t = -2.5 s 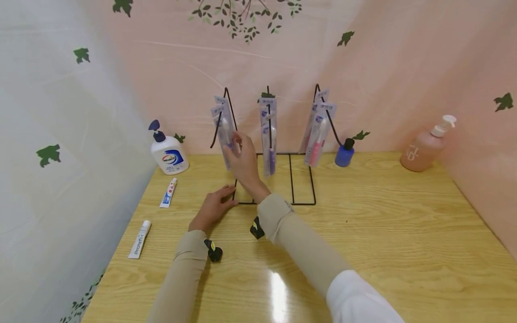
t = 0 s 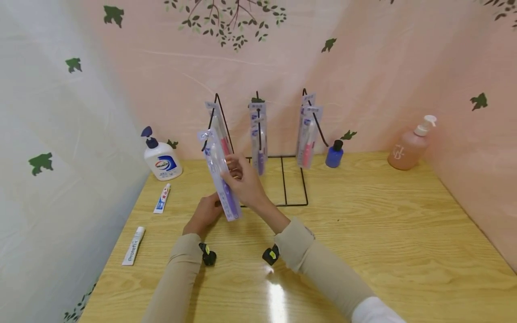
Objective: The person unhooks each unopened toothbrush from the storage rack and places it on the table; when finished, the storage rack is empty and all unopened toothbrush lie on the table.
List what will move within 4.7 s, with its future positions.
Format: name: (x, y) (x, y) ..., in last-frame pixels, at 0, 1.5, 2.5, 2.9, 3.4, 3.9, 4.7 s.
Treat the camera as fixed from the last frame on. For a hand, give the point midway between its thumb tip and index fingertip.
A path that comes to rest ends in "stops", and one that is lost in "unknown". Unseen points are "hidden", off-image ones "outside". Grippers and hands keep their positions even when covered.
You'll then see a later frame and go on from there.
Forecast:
packaged purple toothbrush: (220, 175) (272, 202) (335, 197) (337, 202) (340, 203) (339, 204) (338, 209)
right hand: (223, 165) (277, 194) (338, 183) (338, 188) (341, 190) (340, 191) (308, 181)

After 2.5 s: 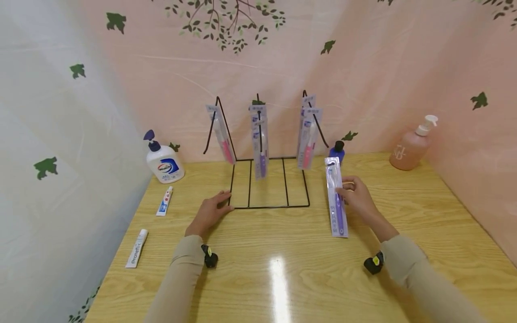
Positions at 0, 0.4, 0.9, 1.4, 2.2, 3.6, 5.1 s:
packaged purple toothbrush: (336, 197) (339, 203) (341, 204) (340, 205) (340, 210) stops
packaged pink toothbrush: (221, 135) (221, 135) (221, 135) (221, 135) (221, 135) (220, 132) (219, 145)
right hand: (340, 184) (340, 188) (342, 191) (341, 192) (309, 182) (226, 136) (223, 135)

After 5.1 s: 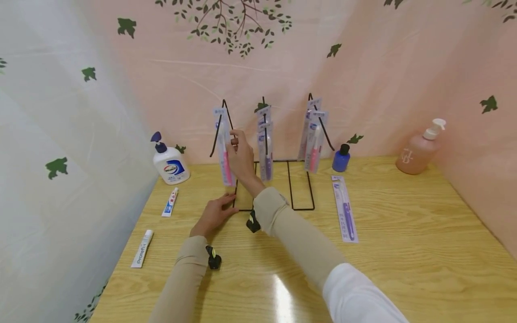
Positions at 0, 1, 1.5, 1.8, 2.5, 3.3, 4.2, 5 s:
packaged pink toothbrush: (225, 147) (227, 156) (229, 161) (230, 166) (233, 175) (232, 183) (248, 188) (279, 195)
right hand: (229, 137) (232, 145) (234, 149) (234, 154) (235, 164) (234, 172) (250, 177) (281, 186)

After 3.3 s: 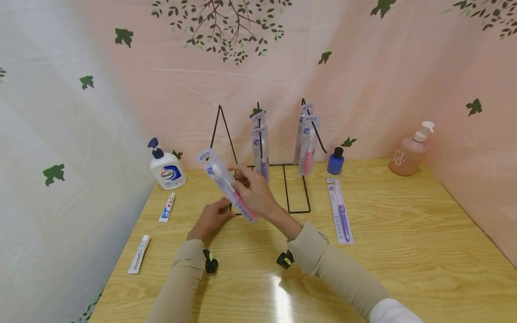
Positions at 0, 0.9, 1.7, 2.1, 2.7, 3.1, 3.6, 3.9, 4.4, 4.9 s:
packaged pink toothbrush: (228, 186) (244, 191) (274, 198) (296, 203) (334, 205) (356, 199) (360, 203) (359, 207) stops
right hand: (230, 175) (245, 179) (276, 188) (297, 193) (337, 192) (362, 183) (365, 187) (361, 191) (359, 195) (361, 197)

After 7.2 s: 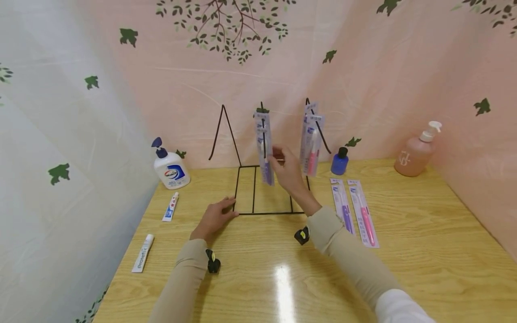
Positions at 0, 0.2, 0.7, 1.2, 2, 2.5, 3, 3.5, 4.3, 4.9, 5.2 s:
packaged purple toothbrush: (266, 157) (266, 158) (268, 166) (270, 172) (271, 181) (274, 188) (275, 193) (289, 198) (333, 200) (370, 198) (381, 201)
right hand: (269, 152) (270, 152) (274, 156) (275, 161) (277, 171) (278, 176) (280, 181) (294, 186) (339, 186) (375, 182) (385, 184)

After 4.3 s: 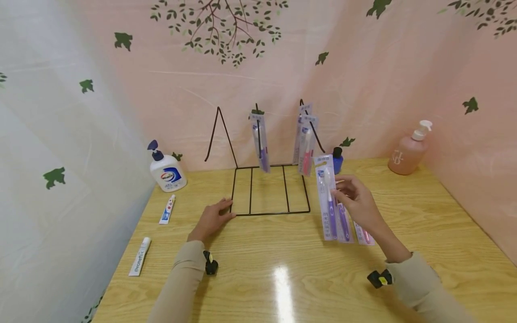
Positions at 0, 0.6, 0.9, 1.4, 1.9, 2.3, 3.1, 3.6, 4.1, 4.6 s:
packaged purple toothbrush: (327, 198) (363, 196) (373, 198) (382, 207) (382, 210) (380, 212) stops
right hand: (334, 185) (368, 180) (379, 183) (385, 190) (383, 195) (380, 197) (381, 189) (339, 173) (295, 171) (274, 155)

